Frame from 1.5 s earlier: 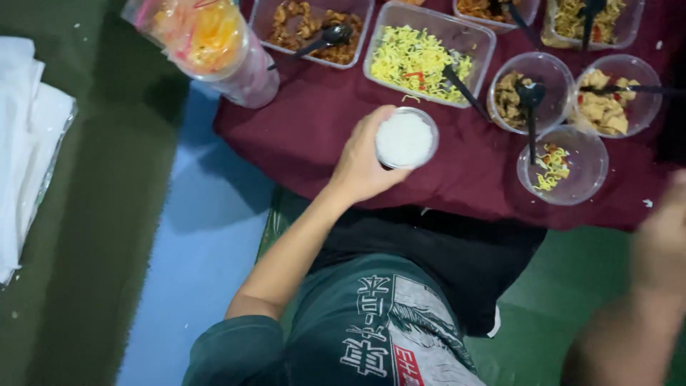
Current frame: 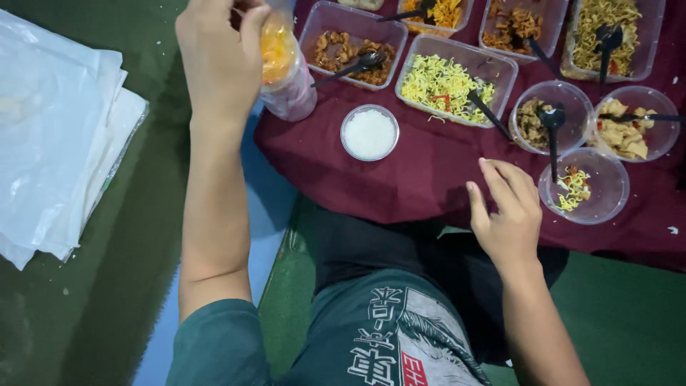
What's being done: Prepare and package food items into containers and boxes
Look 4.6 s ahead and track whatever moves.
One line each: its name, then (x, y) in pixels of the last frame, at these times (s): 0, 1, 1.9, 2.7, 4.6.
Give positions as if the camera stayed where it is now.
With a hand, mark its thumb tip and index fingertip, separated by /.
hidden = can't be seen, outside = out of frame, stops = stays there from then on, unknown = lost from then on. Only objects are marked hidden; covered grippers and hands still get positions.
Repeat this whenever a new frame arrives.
small pink-strip zip bag: hidden (437, 180) (443, 170) (456, 188) (389, 120)
rectangular tub of orange shredded food: (434, 13) (434, 13) (434, 13) (434, 13) (502, 37)
left hand: (260, 2)/(253, 9) (422, 178)/(427, 173) (456, 197)/(453, 192) (436, 192)/(453, 187) (381, 127)/(381, 121)
right hand: (474, 181)/(480, 162) (441, 194)/(448, 174) (452, 189)/(460, 183) (470, 187)/(470, 181) (581, 54)/(578, 55)

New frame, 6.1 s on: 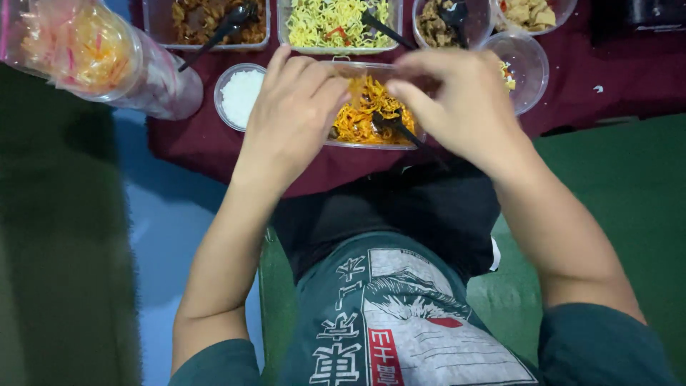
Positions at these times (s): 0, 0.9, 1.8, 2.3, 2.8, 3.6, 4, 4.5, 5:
small pink-strip zip bag: (352, 90) (317, 82) (331, 85) (344, 88) (339, 89) (315, 85) (317, 90) (315, 89) (324, 86)
black plastic spork: (399, 127) (427, 98) (410, 108) (425, 108) (403, 113) (430, 93) (428, 104) (407, 104) (403, 110)
left hand: (346, 93)/(343, 85) (314, 94)/(312, 91) (332, 103)/(326, 99) (344, 103)/(342, 99) (338, 107)/(335, 105) (314, 95)/(308, 95) (319, 104)/(314, 98) (321, 106)/(316, 98) (330, 100)/(323, 92)
right hand: (391, 91)/(398, 77) (449, 103)/(445, 95) (431, 112)/(427, 107) (443, 116)/(439, 109) (421, 115)/(416, 107) (445, 111)/(440, 105) (448, 106)/(440, 104) (429, 110)/(426, 99) (430, 111)/(425, 104)

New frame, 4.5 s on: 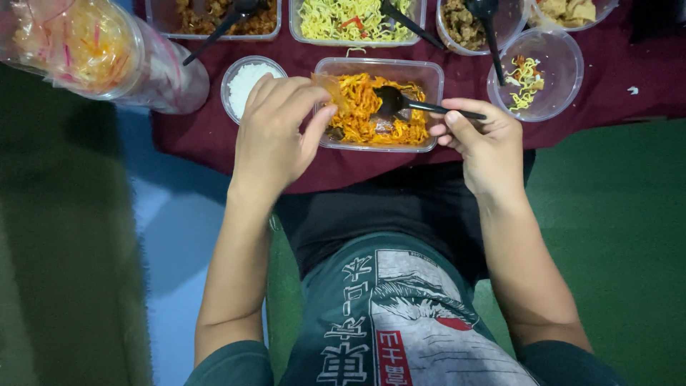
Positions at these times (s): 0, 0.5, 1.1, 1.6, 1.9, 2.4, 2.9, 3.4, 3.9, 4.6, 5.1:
small pink-strip zip bag: (327, 90) (337, 89) (358, 83) (372, 80) (374, 81) (378, 79) (391, 82) (390, 80) (396, 79) (391, 72) (399, 73)
black plastic spork: (424, 106) (419, 111) (465, 93) (475, 69) (458, 79) (437, 96) (462, 73) (456, 71) (466, 60) (443, 73) (462, 42)
left hand: (333, 109)/(328, 100) (342, 104)/(335, 95) (351, 92)/(346, 91) (368, 86)/(365, 82) (369, 86)/(365, 82) (373, 88)/(368, 85) (373, 89)/(378, 91) (379, 87)/(381, 87) (374, 85)/(382, 84) (386, 80)/(386, 74) (383, 76)/(388, 84)
right hand: (447, 112)/(445, 100) (449, 112)/(443, 105) (500, 100)/(496, 90) (514, 86)/(515, 78) (489, 99)/(488, 89) (473, 115)/(461, 116) (485, 72)/(483, 64) (486, 77)/(480, 75) (493, 63)/(491, 57) (478, 85)/(468, 83) (485, 29)/(482, 27)

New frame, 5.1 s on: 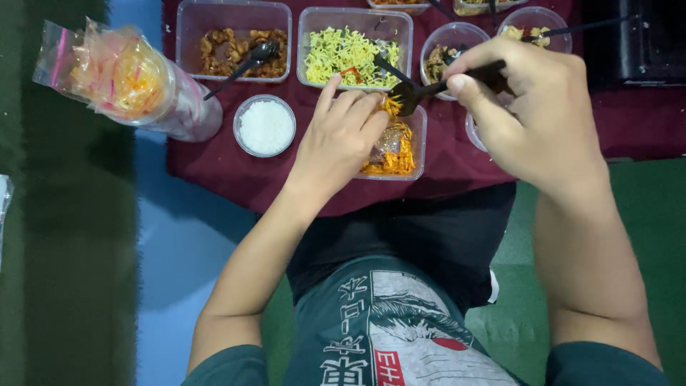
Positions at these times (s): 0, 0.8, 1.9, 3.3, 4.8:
small pink-strip zip bag: (388, 110) (384, 103) (338, 112) (361, 114) (382, 116)
black plastic spork: (437, 87) (423, 84) (414, 129) (411, 113) (381, 158)
left hand: (375, 113)/(379, 119) (364, 112)/(374, 104) (334, 126)/(335, 120) (358, 123)/(354, 122) (379, 118)/(385, 97)
right hand: (454, 78)/(452, 76) (435, 86)/(427, 79) (436, 130)/(431, 127) (439, 131)/(431, 132) (384, 118)/(388, 112)

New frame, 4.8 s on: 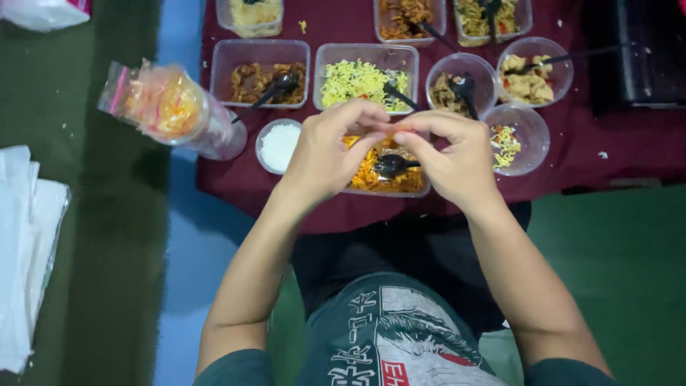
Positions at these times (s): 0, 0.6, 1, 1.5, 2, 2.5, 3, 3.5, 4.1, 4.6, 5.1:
small round cup of white rice: (280, 146) (280, 146) (280, 146) (280, 146) (280, 146) (280, 146) (307, 147) (319, 150) stops
small pink-strip zip bag: (390, 135) (389, 172) (330, 178) (242, 176) (270, 168) (267, 164) (263, 160) stops
bunch of small zip bags: (156, 101) (156, 101) (156, 101) (156, 101) (156, 101) (156, 101) (156, 101) (156, 101) (156, 101) (160, 101) (177, 102)
left hand: (387, 137)/(391, 118) (384, 173)/(383, 172) (325, 178)/(324, 174) (233, 172)/(233, 169) (262, 156)/(261, 156) (258, 148)/(260, 144) (278, 176)/(265, 164) (289, 172)/(268, 157) (191, 147)/(188, 156) (148, 84)/(145, 84) (123, 92)/(128, 95)
right hand: (393, 137)/(396, 132) (392, 162)/(394, 164) (360, 179)/(366, 164) (319, 186)/(317, 164) (337, 181)/(339, 157) (330, 171)/(330, 161) (326, 164)/(333, 170) (337, 167)/(342, 169) (361, 166)/(370, 167) (381, 168)/(385, 163) (341, 176)/(344, 155)

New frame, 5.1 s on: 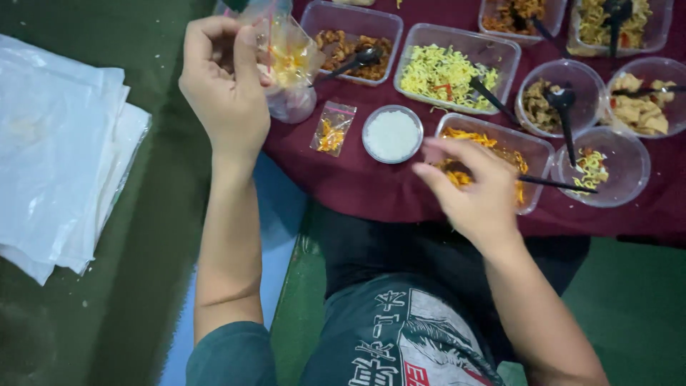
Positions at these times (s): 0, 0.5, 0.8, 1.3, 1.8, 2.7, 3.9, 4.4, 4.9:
small pink-strip zip bag: hidden (375, 110) (395, 111) (428, 118) (425, 139) (473, 175) (467, 159) (466, 166) (474, 174)
bunch of small zip bags: (283, 51) (289, 63) (257, 50) (252, 45) stops
left hand: (245, 30)/(246, 34) (273, 46)/(272, 56) (220, 31)/(225, 22) (329, 86)/(307, 64) (414, 137)/(405, 139) (483, 204)/(480, 201) (454, 147)/(461, 145) (449, 163)/(456, 158) (461, 179)/(459, 171)
right hand: (417, 163)/(427, 143) (374, 113)/(382, 88) (393, 116)/(403, 89) (418, 123)/(446, 88) (443, 157)/(469, 113) (491, 192)/(491, 186) (475, 180)/(485, 184) (476, 161)/(480, 156) (492, 163)/(495, 157)

